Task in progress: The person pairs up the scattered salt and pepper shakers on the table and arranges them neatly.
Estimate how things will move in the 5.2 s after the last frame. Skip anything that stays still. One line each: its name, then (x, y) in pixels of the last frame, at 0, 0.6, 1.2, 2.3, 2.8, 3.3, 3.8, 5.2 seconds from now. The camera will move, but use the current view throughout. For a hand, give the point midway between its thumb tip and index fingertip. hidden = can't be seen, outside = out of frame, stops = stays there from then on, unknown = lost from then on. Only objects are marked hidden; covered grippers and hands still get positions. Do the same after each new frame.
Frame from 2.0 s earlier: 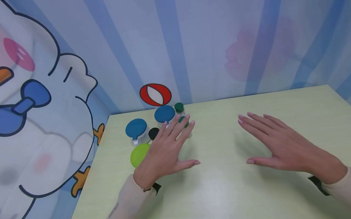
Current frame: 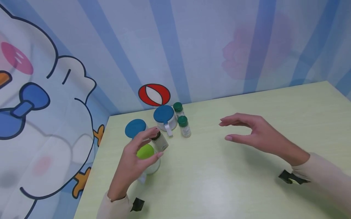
left hand: (160, 138) (148, 143) (144, 146) (146, 150) stops
right hand: (220, 129) (210, 129) (201, 128) (188, 122) (184, 119) (179, 120) stops

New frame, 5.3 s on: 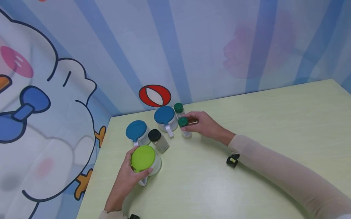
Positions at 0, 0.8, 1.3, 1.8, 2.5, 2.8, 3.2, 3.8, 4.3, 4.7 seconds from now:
white seasoning jar with lime-green lid: (146, 161) (146, 161) (146, 161) (147, 161) (154, 161) (159, 160) (165, 159) (173, 155) (182, 151) (188, 147)
small shaker with green cap: (185, 127) (185, 127) (187, 128) (190, 127) (199, 128) (205, 129) (213, 131) (224, 131) (233, 130) (242, 129)
left hand: (148, 153) (148, 153) (148, 153) (149, 152) (155, 153) (160, 152) (166, 151) (174, 149) (181, 143) (188, 141)
right hand: (180, 123) (181, 123) (182, 123) (185, 122) (193, 123) (199, 124) (207, 126) (218, 127) (227, 127) (234, 126)

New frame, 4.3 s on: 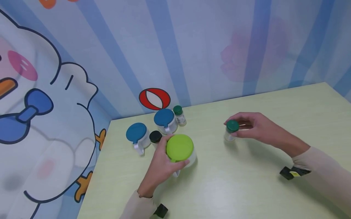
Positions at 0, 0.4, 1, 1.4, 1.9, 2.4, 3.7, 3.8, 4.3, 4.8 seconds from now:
white seasoning jar with lime-green lid: (181, 151) (188, 148) (197, 145) (206, 142) (216, 140) (226, 139) (249, 134) (251, 134) (257, 134) (261, 134)
small shaker with green cap: (231, 131) (239, 130) (254, 128) (264, 130) (273, 130) (282, 130) (297, 126) (297, 126) (303, 127) (303, 128)
left hand: (181, 144) (187, 142) (196, 138) (204, 137) (214, 135) (224, 134) (246, 129) (247, 129) (252, 129) (256, 129)
right hand: (225, 127) (232, 127) (246, 124) (256, 124) (264, 124) (272, 123) (286, 120) (287, 120) (292, 120) (291, 122)

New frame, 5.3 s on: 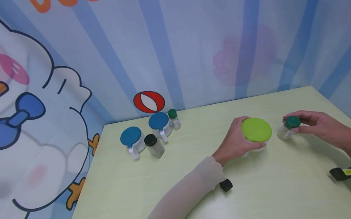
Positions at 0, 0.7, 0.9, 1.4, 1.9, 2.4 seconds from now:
white seasoning jar with lime-green lid: (256, 134) (262, 131) stops

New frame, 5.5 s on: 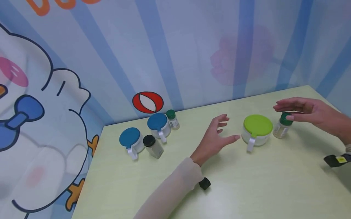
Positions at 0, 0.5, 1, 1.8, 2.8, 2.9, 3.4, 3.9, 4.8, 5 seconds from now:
left hand: (228, 123) (219, 124) (210, 124) (200, 125) (188, 128) (187, 128) (179, 128) (173, 129) (155, 129) (151, 129)
right hand: (273, 110) (266, 109) (256, 110) (241, 112) (222, 117) (220, 117) (211, 120) (202, 124) (186, 130) (182, 132)

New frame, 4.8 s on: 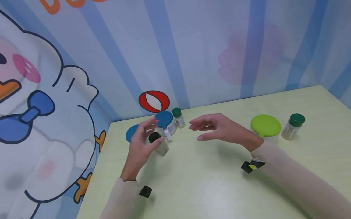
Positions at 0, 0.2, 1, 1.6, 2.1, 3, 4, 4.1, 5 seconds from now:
left hand: (160, 127) (156, 126) (146, 127) (139, 127) (138, 128) (137, 129) stops
right hand: (192, 129) (188, 130) (178, 134) (172, 134) (167, 132) (159, 134) (154, 136) stops

